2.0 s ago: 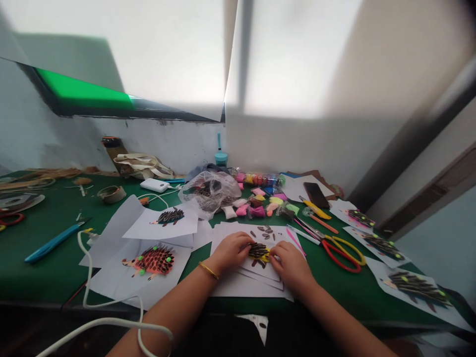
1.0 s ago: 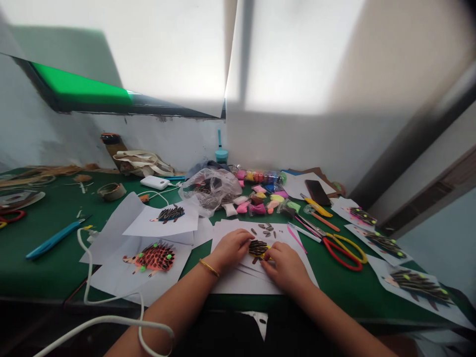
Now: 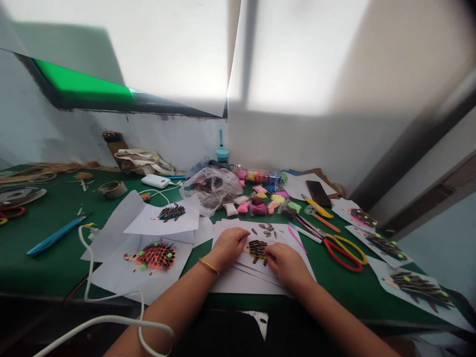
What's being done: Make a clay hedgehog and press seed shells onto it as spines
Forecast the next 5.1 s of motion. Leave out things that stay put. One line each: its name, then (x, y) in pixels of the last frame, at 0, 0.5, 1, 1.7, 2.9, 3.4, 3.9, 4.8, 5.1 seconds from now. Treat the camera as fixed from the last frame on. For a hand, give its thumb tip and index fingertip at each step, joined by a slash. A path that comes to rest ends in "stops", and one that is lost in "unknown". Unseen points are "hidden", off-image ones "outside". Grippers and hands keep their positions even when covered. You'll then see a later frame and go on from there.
left hand: (245, 238)/(251, 236) (246, 238)/(251, 236) (246, 238)/(251, 236) (246, 239)/(251, 237) (257, 255)/(267, 254) (260, 256)/(272, 257) stops
right hand: (270, 256)/(265, 258) (267, 254)/(265, 259) (269, 256)/(267, 255) (269, 255)/(267, 259) (268, 254)/(268, 257) (278, 260)/(268, 256) stops

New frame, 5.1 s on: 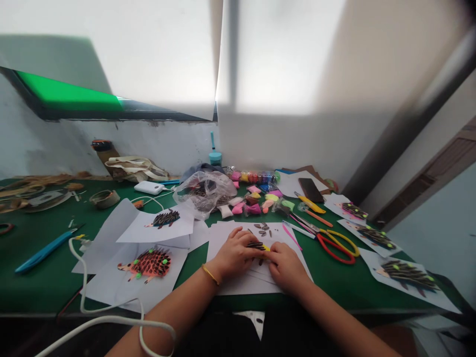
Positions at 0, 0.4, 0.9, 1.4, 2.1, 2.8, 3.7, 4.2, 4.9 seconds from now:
dark seed shell: hidden hidden (269, 259) (284, 248) (266, 252) (263, 250) (265, 252) (263, 250) hidden
left hand: (253, 256)/(266, 255) (254, 256)/(263, 257) (254, 256)/(264, 256) (254, 256)/(265, 255) (241, 242)/(254, 233) (242, 243)/(253, 233) (242, 243)/(252, 233) (242, 243)/(252, 233) (239, 240)/(247, 230)
right hand: (274, 262)/(260, 256) (273, 266)/(260, 262) (277, 259)/(265, 257) (286, 247)/(282, 245) (269, 253)/(268, 256) (266, 251)/(265, 255) (269, 252)/(267, 255) (266, 251)/(264, 255) (267, 234)/(266, 236)

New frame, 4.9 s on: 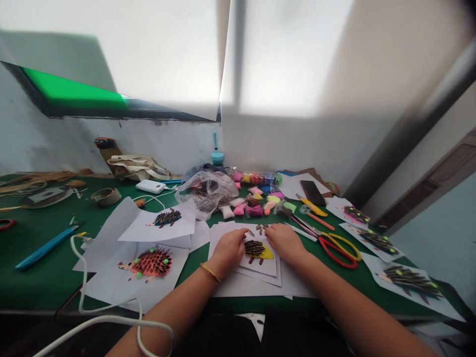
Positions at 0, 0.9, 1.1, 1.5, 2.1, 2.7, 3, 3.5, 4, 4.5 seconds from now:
dark seed shell: (265, 230) (265, 252) stops
left hand: (241, 242)/(249, 231) (241, 241)/(249, 231) (241, 241)/(249, 231) (241, 241)/(250, 231) (245, 248)/(258, 243) (254, 259)/(269, 259) (254, 261)/(270, 259) (244, 248)/(259, 241) (241, 242)/(250, 236) (241, 246)/(252, 245)
right hand: (269, 235)/(268, 238) (267, 253)/(265, 255) stops

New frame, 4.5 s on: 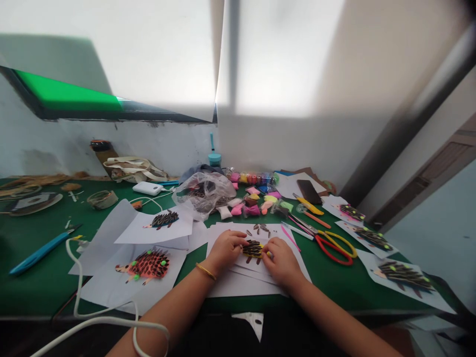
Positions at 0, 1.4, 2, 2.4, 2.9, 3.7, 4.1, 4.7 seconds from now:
dark seed shell: hidden (265, 232) (262, 252) (266, 240) (264, 243) (261, 245) stops
left hand: (238, 246)/(249, 245) (236, 243)/(244, 229) stops
right hand: (264, 253)/(263, 255) (270, 235)/(268, 239) (263, 253)/(262, 255) (271, 242)/(266, 243) (270, 245)/(264, 244) (264, 243)/(263, 246) stops

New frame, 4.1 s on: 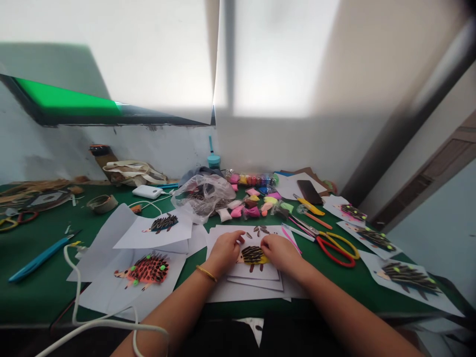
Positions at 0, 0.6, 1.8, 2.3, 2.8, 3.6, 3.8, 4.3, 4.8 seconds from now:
dark seed shell: hidden hidden (262, 229) (264, 234) (264, 246) stops
right hand: (264, 246)/(262, 250) (266, 247)/(263, 250) (263, 228)/(262, 230) (271, 237)/(264, 237) (269, 245)/(265, 247) (269, 247)/(263, 245) (269, 248)/(264, 247) (267, 250)/(261, 251) (266, 251)/(261, 252)

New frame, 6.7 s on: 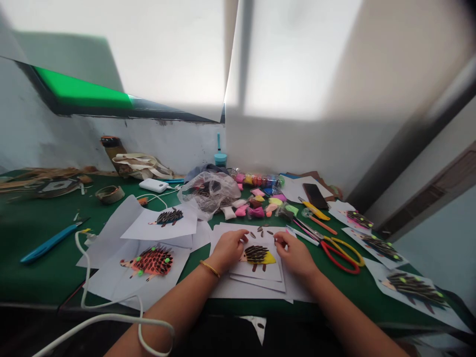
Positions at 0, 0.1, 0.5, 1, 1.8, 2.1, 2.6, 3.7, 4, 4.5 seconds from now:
dark seed shell: (275, 239) (274, 245) (271, 250) (268, 251) (269, 251) (268, 251) hidden hidden hidden hidden
dark seed shell: (269, 232) (269, 232) (269, 232) (269, 232) (269, 232) (269, 232) (265, 227) (271, 252) stops
right hand: (278, 243)/(273, 242) (277, 247)/(273, 245) (275, 249)/(272, 252) (272, 249)/(270, 253) (272, 251)/(271, 254) (273, 248)/(271, 251) (272, 233)/(264, 230) (274, 253)/(272, 256) stops

